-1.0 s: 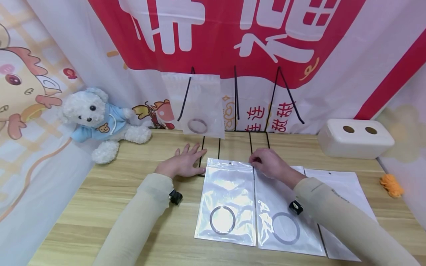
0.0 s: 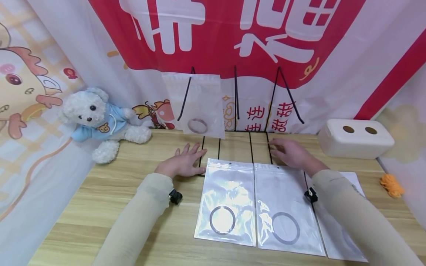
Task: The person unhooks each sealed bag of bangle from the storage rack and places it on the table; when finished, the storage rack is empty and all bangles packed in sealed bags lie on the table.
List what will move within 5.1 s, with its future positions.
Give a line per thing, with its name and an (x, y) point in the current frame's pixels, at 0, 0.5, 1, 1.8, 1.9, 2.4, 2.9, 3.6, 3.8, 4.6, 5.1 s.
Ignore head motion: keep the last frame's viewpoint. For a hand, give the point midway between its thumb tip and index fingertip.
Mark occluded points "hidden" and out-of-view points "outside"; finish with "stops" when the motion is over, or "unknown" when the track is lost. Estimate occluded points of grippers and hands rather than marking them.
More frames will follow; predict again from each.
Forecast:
sealed bag with mauve bangle: (196, 106) (196, 106) (196, 106) (196, 106) (196, 106) (196, 106) (196, 104) (193, 106) (192, 107) (187, 121) (187, 131)
left hand: (204, 159) (204, 158) (202, 157) (175, 118) (172, 112) (169, 94) (164, 88) (163, 86) (161, 85) (155, 92) (153, 98)

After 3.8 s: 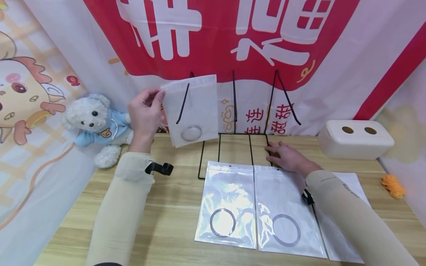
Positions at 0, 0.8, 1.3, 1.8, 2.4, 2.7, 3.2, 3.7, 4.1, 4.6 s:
sealed bag with mauve bangle: (191, 110) (186, 124) (186, 134) (185, 141) (184, 151) (182, 158) (173, 176) (161, 185) (166, 183) (172, 194)
left hand: (160, 90) (154, 96) (152, 102) (150, 109) (146, 120) (143, 124) (131, 143) (129, 156) (138, 148) (152, 154)

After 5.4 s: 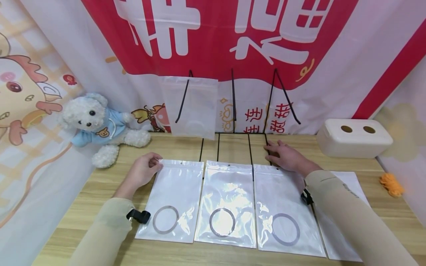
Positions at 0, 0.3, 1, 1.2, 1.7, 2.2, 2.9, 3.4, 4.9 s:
sealed bag with white bangle: (191, 107) (191, 107) (191, 107) (191, 107) (191, 107) (191, 107) (194, 107) (194, 111) (188, 126)
left hand: (159, 161) (160, 162) (158, 147) (158, 133) (156, 94) (162, 78) (162, 83) (161, 84) (153, 98)

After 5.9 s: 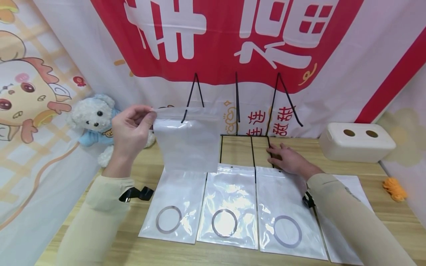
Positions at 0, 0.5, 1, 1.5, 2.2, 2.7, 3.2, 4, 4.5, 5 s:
sealed bag with white bangle: (189, 140) (187, 147) (186, 152) (174, 157) (127, 168) (92, 185) (91, 197) (120, 200) (130, 197) (133, 197)
left hand: (152, 113) (149, 119) (146, 123) (131, 128) (79, 143) (44, 158) (56, 165) (103, 160) (116, 161) (118, 159)

